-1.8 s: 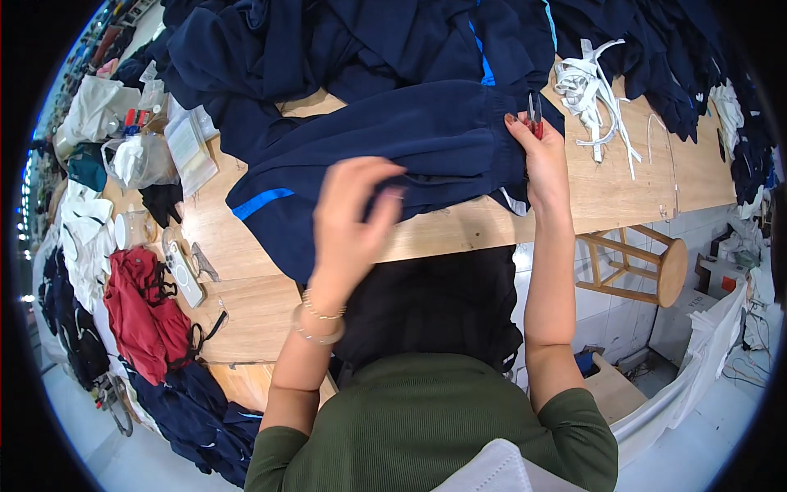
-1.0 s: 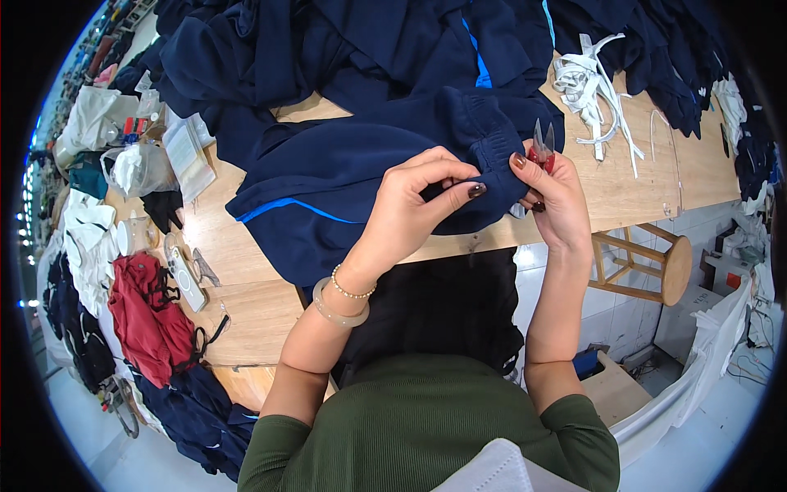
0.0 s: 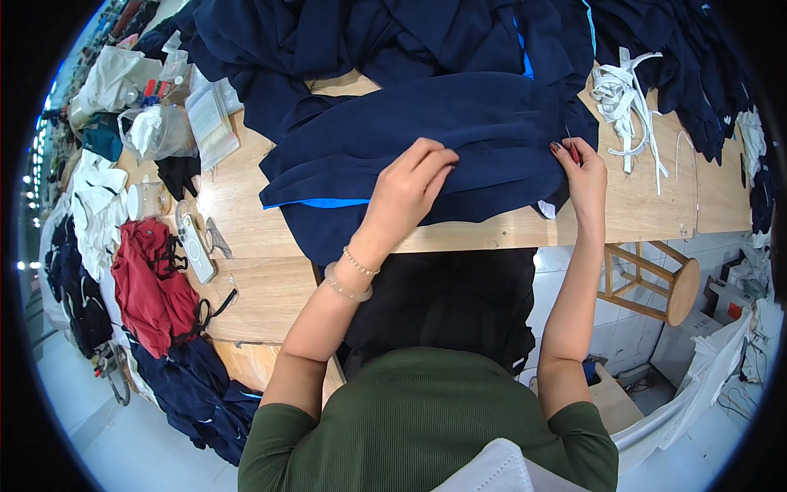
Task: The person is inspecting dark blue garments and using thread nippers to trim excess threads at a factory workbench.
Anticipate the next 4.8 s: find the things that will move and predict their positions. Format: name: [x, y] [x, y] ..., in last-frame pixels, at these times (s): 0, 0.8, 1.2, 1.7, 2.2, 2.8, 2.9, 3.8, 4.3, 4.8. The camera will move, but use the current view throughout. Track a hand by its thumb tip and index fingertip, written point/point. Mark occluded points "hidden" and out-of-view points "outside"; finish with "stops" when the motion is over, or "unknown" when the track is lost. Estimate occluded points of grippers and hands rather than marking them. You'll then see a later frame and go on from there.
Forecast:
navy pants with blue stripe: [424, 135] [441, 143] [447, 148] [449, 148] [449, 143] [442, 142] [447, 140] [437, 148] [425, 160] [410, 156]
red thread nippers: [572, 149] [566, 138] [494, 131] [494, 129] [491, 124] [491, 135] [496, 137] [490, 139] [464, 143] [590, 129]
left hand: [443, 170]/[446, 157] [441, 162]/[435, 149] [445, 166]/[443, 146] [441, 160]/[443, 145] [440, 153]/[440, 145] [425, 147]/[431, 148] [423, 143]/[429, 144] [415, 132]/[421, 134] [417, 136]/[423, 137] [246, 155]/[252, 139]
right hand: [555, 147]/[562, 149] [539, 142]/[540, 135] [480, 138]/[477, 139] [481, 136]/[477, 138] [481, 133]/[474, 137] [483, 144]/[479, 121] [488, 143]/[490, 125] [490, 149]/[497, 137] [467, 151]/[474, 139] [570, 127]/[573, 122]

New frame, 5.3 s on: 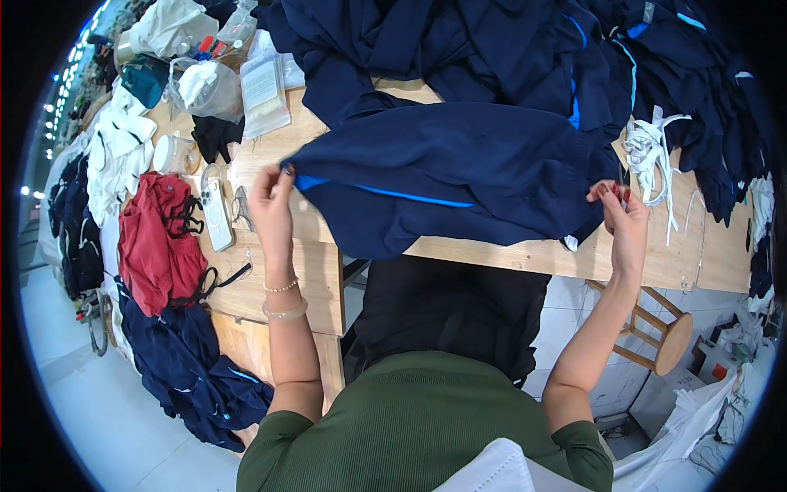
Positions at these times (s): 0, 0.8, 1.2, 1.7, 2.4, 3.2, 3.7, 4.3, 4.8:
navy pants with blue stripe: [449, 172] [466, 159] [496, 182] [514, 189] [520, 172] [505, 161] [521, 169] stops
red thread nippers: [621, 194] [657, 165] [532, 120] [569, 143] [625, 202] [517, 226] [572, 242] [582, 197] [548, 218]
left hand: [289, 167]/[292, 170] [278, 115]/[283, 107] [475, 102]/[486, 106] [505, 122]/[512, 126] [449, 204]/[448, 167] [444, 171]/[463, 167] [455, 169]/[485, 180] [462, 179]/[492, 189] [456, 182]/[488, 186]
right hand: [601, 190]/[595, 189] [645, 156]/[642, 150] [487, 138]/[490, 91] [536, 123]/[543, 105] [613, 206]/[608, 188] [509, 196]/[512, 188] [527, 216]/[543, 183] [564, 203]/[580, 191] [531, 226]/[559, 220]

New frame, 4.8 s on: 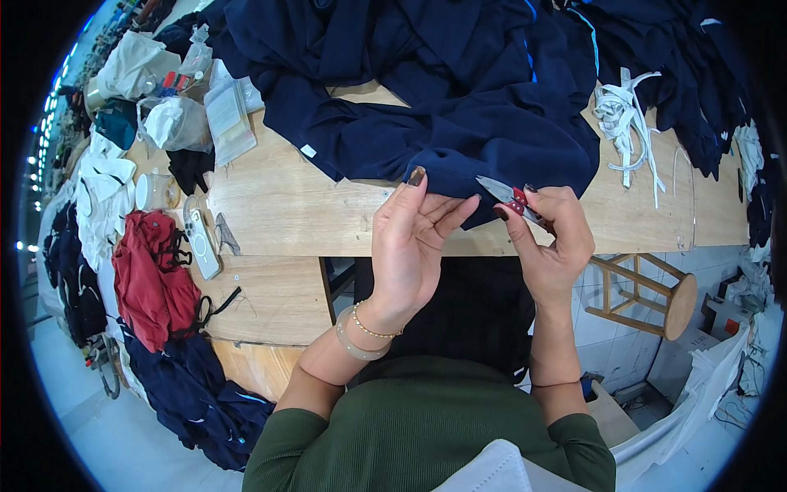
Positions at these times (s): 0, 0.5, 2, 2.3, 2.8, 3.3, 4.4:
red thread nippers: [514, 199] [514, 198] [516, 190] [501, 190] [555, 174] [526, 166] [542, 176]
left hand: [411, 178]/[444, 176] [410, 177]/[445, 175] [411, 178]/[446, 175] [422, 170]/[447, 187] [439, 177]/[451, 166] [453, 173]/[459, 151] [442, 163]/[452, 153]
right hand: [498, 209]/[525, 199] [495, 208]/[523, 202] [501, 204]/[528, 195] [487, 194]/[492, 163] [529, 176]/[535, 153] [509, 181]/[528, 133] [524, 187]/[545, 147]

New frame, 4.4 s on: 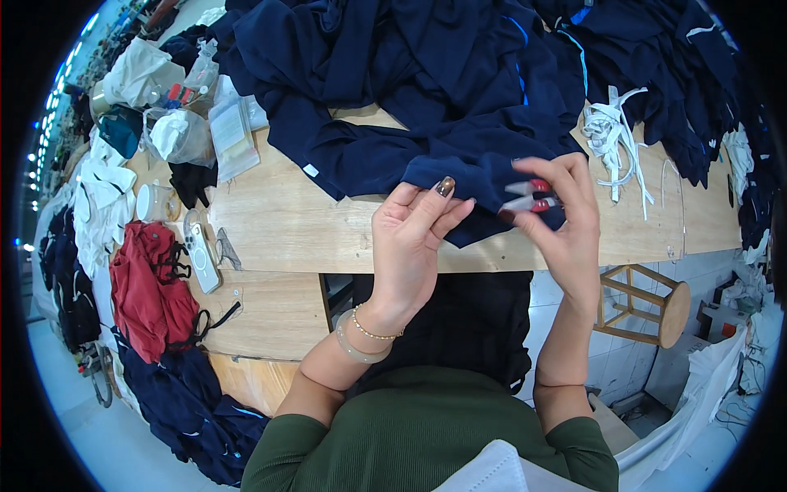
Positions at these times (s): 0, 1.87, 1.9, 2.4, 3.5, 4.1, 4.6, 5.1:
navy pants with blue stripe: [480, 166] [499, 183] [499, 184] [504, 107] [489, 129] [488, 119] [486, 137] [490, 140]
red thread nippers: [532, 196] [564, 132] [563, 129] outside [540, 86] [517, 83] [512, 101] [536, 92]
left hand: [439, 186]/[448, 176] [476, 182]/[480, 156] [467, 176]/[472, 150] [364, 52]/[382, 25] [438, 88]/[465, 91] [449, 79]/[476, 88] [460, 80]/[464, 72] [445, 70]/[435, 54]
right hand: [515, 206]/[534, 168] [526, 140]/[517, 144] [524, 134]/[516, 140] outside [492, 68]/[495, 62] [508, 92]/[525, 70] [482, 104]/[482, 65] [520, 99]/[542, 88]

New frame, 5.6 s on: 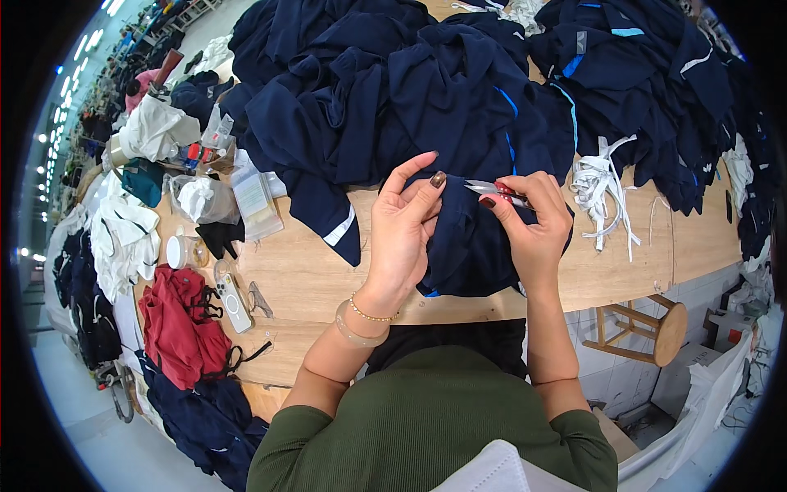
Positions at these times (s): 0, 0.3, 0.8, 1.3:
navy pants with blue stripe: [470, 240] [471, 239] [468, 233] [443, 209]
red thread nippers: [499, 192] [516, 185] [481, 129] [472, 240]
left hand: [440, 178]/[433, 156] [432, 179]/[427, 156] [439, 184]/[443, 174] [355, 137]/[366, 125]
right hand: [484, 197]/[504, 189] [497, 181]/[504, 172] [450, 139]/[452, 144] [485, 240]/[467, 233]

